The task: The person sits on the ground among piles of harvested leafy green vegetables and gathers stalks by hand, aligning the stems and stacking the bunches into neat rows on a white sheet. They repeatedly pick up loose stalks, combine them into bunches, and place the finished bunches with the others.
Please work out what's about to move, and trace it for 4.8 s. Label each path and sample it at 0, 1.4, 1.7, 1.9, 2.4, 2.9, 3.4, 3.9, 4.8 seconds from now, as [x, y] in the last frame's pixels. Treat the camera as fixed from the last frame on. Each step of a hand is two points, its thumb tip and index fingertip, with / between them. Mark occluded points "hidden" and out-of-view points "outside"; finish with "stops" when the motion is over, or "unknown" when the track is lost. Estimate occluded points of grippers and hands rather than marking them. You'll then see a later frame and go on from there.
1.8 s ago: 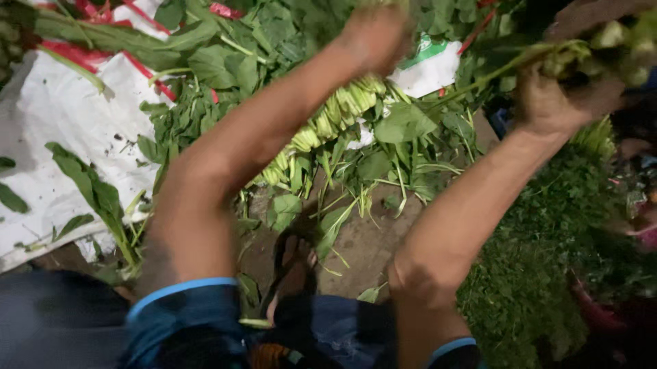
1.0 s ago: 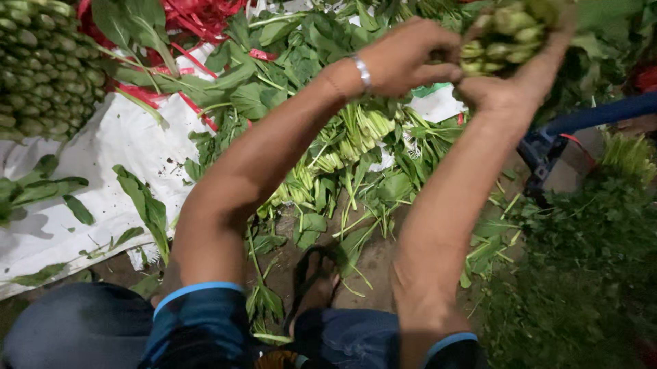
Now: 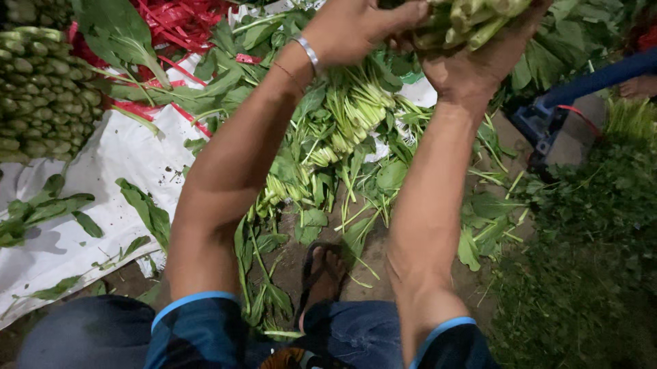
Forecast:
large bunch of leafy greens: [472, 18] hidden [255, 56] [61, 205] [112, 217] [100, 198] [86, 239] [1, 314] outside
left hand: [419, 12]/[418, 25] [131, 244]/[128, 198] [93, 242]/[110, 228] [57, 224]/[98, 189] [105, 245]/[128, 214] [107, 218]/[138, 195] [96, 257]/[127, 244] [0, 335]/[30, 322] outside

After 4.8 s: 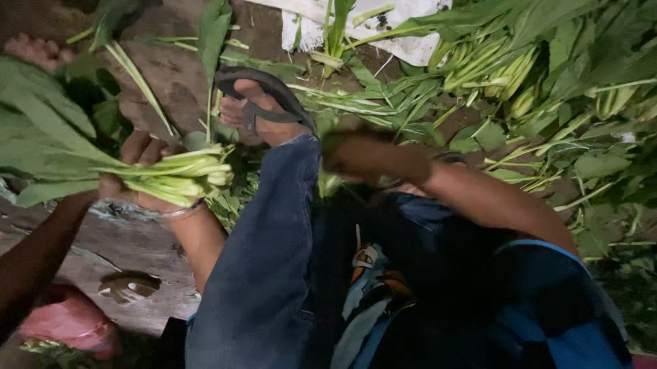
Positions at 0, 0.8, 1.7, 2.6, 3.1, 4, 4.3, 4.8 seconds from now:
large bunch of leafy greens: [92, 154] [150, 93] [182, 53] outside outside outside outside outside
left hand: [103, 183]/[127, 168] [151, 110]/[179, 84] [184, 67]/[201, 55] outside outside outside outside [391, 8]/outside
right hand: [343, 177]/[339, 172] [355, 119]/[351, 82] outside [359, 7]/[358, 1] [591, 69]/outside outside outside [416, 25]/[485, 5]

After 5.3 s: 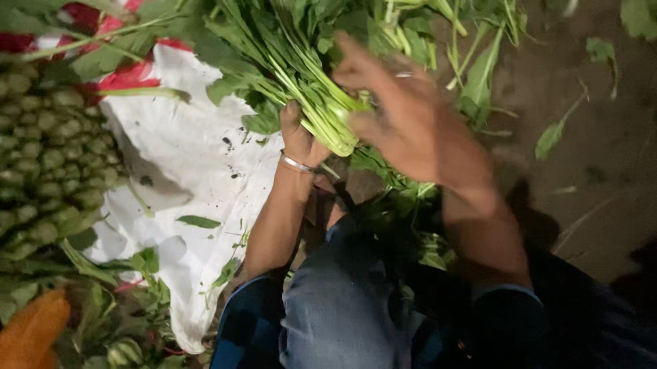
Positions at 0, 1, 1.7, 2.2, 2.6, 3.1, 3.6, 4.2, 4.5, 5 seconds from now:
large bunch of leafy greens: [287, 72] [234, 63] [241, 58] [251, 63] [226, 65] [256, 60] [259, 104] [190, 124] [188, 129] [192, 123]
thin leafy green stalk: hidden hidden hidden hidden hidden hidden hidden [366, 47] [376, 52] [409, 75]
left hand: [289, 101]/[329, 76] [232, 114]/[280, 95] [246, 97]/[290, 60] [277, 140]/[310, 92] [298, 141]/[299, 107] [301, 148]/[298, 128] [271, 154]/[278, 130] [211, 161]/[232, 145] stops
right hand: [359, 120]/[357, 48] [329, 144]/[336, 118] [372, 117]/[386, 63] [399, 195]/[354, 106] [288, 145]/[320, 44] [295, 155]/[289, 115] [289, 192]/[303, 141] [383, 88]/[412, 51] [398, 73]/[416, 74] [460, 93]/[455, 101]

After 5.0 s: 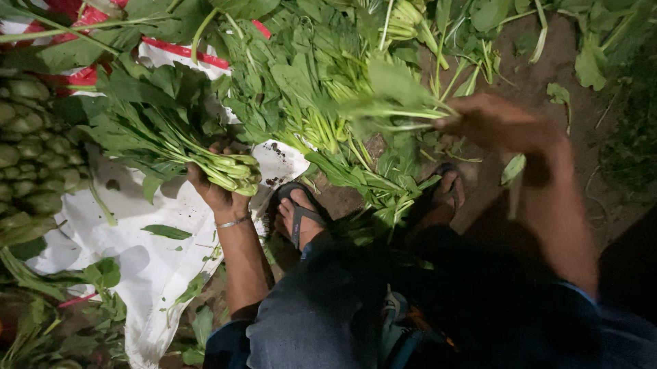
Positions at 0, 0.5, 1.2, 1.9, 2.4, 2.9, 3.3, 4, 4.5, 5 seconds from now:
large bunch of leafy greens: [169, 128] [170, 129] [203, 123] [208, 126] [208, 129] [207, 128] [208, 135] [201, 137] [198, 111] [193, 134]
thin leafy green stalk: [395, 103] [472, 93] [228, 91] [380, 178] [214, 107] [235, 107] hidden hidden hidden hidden
left hand: [188, 168]/[208, 151] [195, 164]/[213, 144] [213, 154]/[243, 126] [214, 159]/[239, 126] [217, 157]/[253, 120] [209, 170]/[253, 114] [190, 178]/[236, 116] [191, 174]/[226, 124] [193, 172]/[225, 112] [218, 150]/[230, 123]
right hand: [441, 124]/[436, 130] [514, 86]/[527, 66] [255, 134]/[247, 131] [411, 175]/[414, 167] [253, 136]/[249, 123] [250, 186]/[242, 178] [320, 130]/[305, 102] [265, 162]/[268, 152] [236, 222]/[201, 175] [333, 123]/[342, 119]

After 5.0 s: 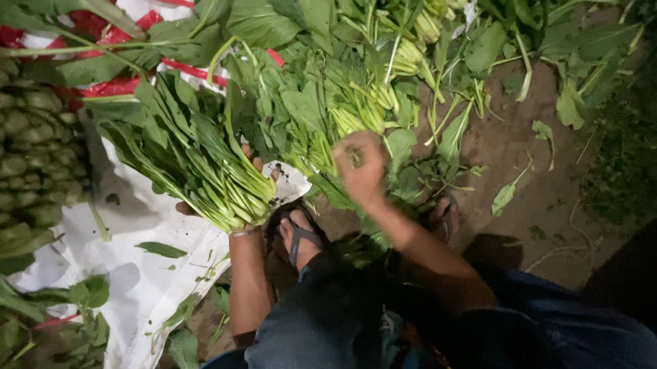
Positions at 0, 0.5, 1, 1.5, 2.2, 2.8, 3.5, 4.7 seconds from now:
large bunch of leafy greens: [195, 154] [203, 150] [207, 139] [219, 138] [211, 147] [204, 153] [205, 158] [204, 161]
thick leafy green stalk: [354, 87] [364, 92] [493, 193] [258, 39] [231, 142] hidden hidden hidden
left hand: [220, 170]/[233, 144] [214, 165]/[237, 136] [190, 189]/[240, 130] [185, 183]/[236, 114] [188, 187]/[238, 124] [203, 183]/[241, 151] [217, 177]/[226, 163] [219, 177]/[234, 151]
right hand: [337, 150]/[345, 147] [376, 123]/[388, 110] [528, 191]/[532, 167] [288, 115]/[314, 65] [276, 193]/[273, 172] [280, 191]/[285, 186] [409, 132]/[410, 132] [236, 142]/[240, 110]

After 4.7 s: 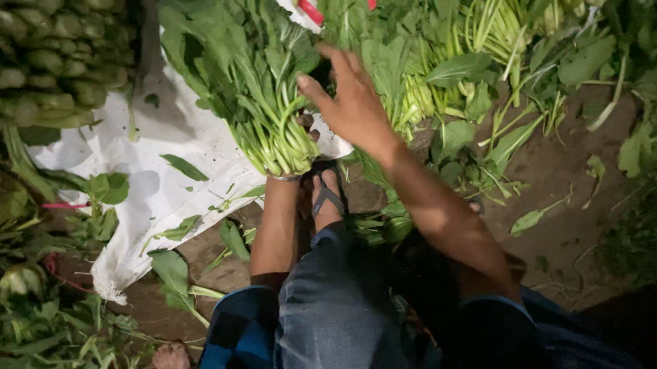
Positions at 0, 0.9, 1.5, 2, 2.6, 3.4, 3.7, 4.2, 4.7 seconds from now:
large bunch of leafy greens: [251, 92] [250, 95] [249, 84] [248, 83] [247, 86] [242, 77] [240, 72] [263, 80] [273, 78]
handful of leafy green stalks: [411, 72] [411, 72] [440, 81] [409, 76] [537, 111] outside [652, 204] [611, 118] [326, 57]
left hand: [262, 114]/[285, 91] [253, 118]/[277, 93] [257, 113]/[280, 87] [259, 111]/[284, 84] [260, 113]/[287, 84] [248, 108]/[274, 88] [249, 105]/[273, 89] [254, 105]/[296, 74] [241, 111]/[298, 62]
right hand: [302, 82]/[317, 48] [410, 125]/[426, 104] [466, 105]/[483, 96] [410, 129]/[428, 100] [620, 143]/[635, 124] [295, 197]/[296, 181] [298, 197]/[297, 181] [512, 192]/[523, 161] [455, 74]/[452, 5]

